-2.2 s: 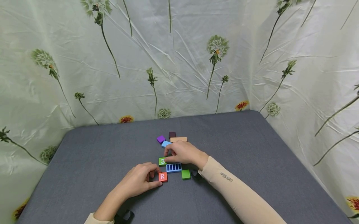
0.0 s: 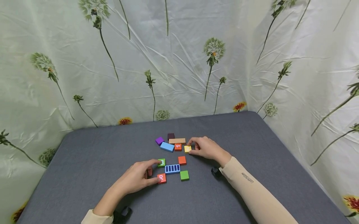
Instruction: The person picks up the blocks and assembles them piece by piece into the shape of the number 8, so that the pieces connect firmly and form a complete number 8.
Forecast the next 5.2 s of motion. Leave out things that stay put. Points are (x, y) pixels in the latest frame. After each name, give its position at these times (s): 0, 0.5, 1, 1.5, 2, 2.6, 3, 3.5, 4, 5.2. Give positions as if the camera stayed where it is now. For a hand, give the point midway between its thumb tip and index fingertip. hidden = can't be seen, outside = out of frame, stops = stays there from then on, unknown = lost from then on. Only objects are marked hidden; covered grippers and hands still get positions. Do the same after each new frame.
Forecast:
yellow square block: (188, 149) (194, 155) (198, 164) (199, 170) (199, 170) (195, 175) (181, 189) (169, 195) (166, 191) (166, 188)
right hand: (187, 150) (194, 156) (198, 166) (199, 172) (201, 175) (197, 179) (182, 194) (170, 201) (167, 198) (166, 194)

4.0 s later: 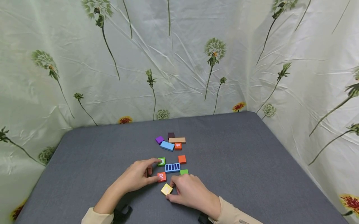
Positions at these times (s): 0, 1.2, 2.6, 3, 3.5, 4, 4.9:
left hand: (160, 171) (160, 171) (159, 175) (158, 178) stops
right hand: (167, 196) (167, 192) (171, 182) (177, 161) (178, 150) (178, 147) (184, 148)

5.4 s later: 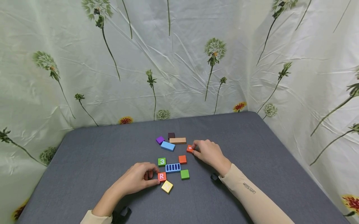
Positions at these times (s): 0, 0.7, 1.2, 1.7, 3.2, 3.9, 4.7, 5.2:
red block with number 1: (190, 149) (195, 153) (194, 153) (194, 154) (189, 187) (185, 191) (183, 188) (182, 186)
right hand: (191, 152) (194, 156) (193, 155) (193, 155) (188, 190) (182, 194) (183, 190) (183, 187)

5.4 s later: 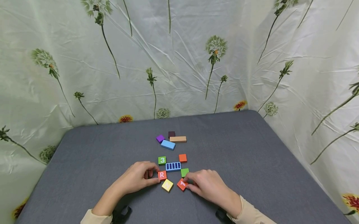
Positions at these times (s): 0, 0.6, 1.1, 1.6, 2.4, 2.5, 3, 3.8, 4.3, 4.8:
right hand: (183, 185) (183, 185) (183, 185) (183, 185) (184, 183) (184, 181) (181, 164) (176, 150) (174, 149) (172, 146)

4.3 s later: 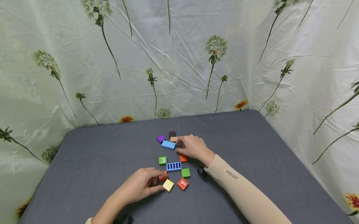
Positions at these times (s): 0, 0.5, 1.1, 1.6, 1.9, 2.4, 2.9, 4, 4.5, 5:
light blue rectangular block: (169, 145) (169, 144) (168, 145) (168, 145) (171, 146) (177, 148) (181, 148) (186, 163) (180, 187) (178, 199)
right hand: (174, 149) (172, 146) (171, 146) (171, 147) (174, 148) (181, 150) (185, 150) (191, 166) (186, 190) (183, 202)

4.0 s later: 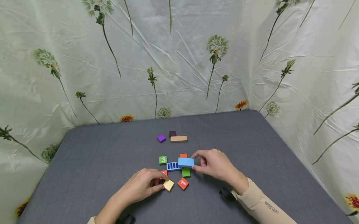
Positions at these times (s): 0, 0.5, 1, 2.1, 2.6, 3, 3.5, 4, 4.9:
light blue rectangular block: (186, 162) (180, 186) (178, 199) (177, 196) stops
left hand: (165, 186) (165, 186) (165, 186) (165, 186) (165, 186) (165, 186) (165, 184) (163, 172) (162, 173)
right hand: (192, 165) (187, 189) (184, 202) (180, 201) (180, 200) (180, 200) (180, 197) (183, 168) (173, 137)

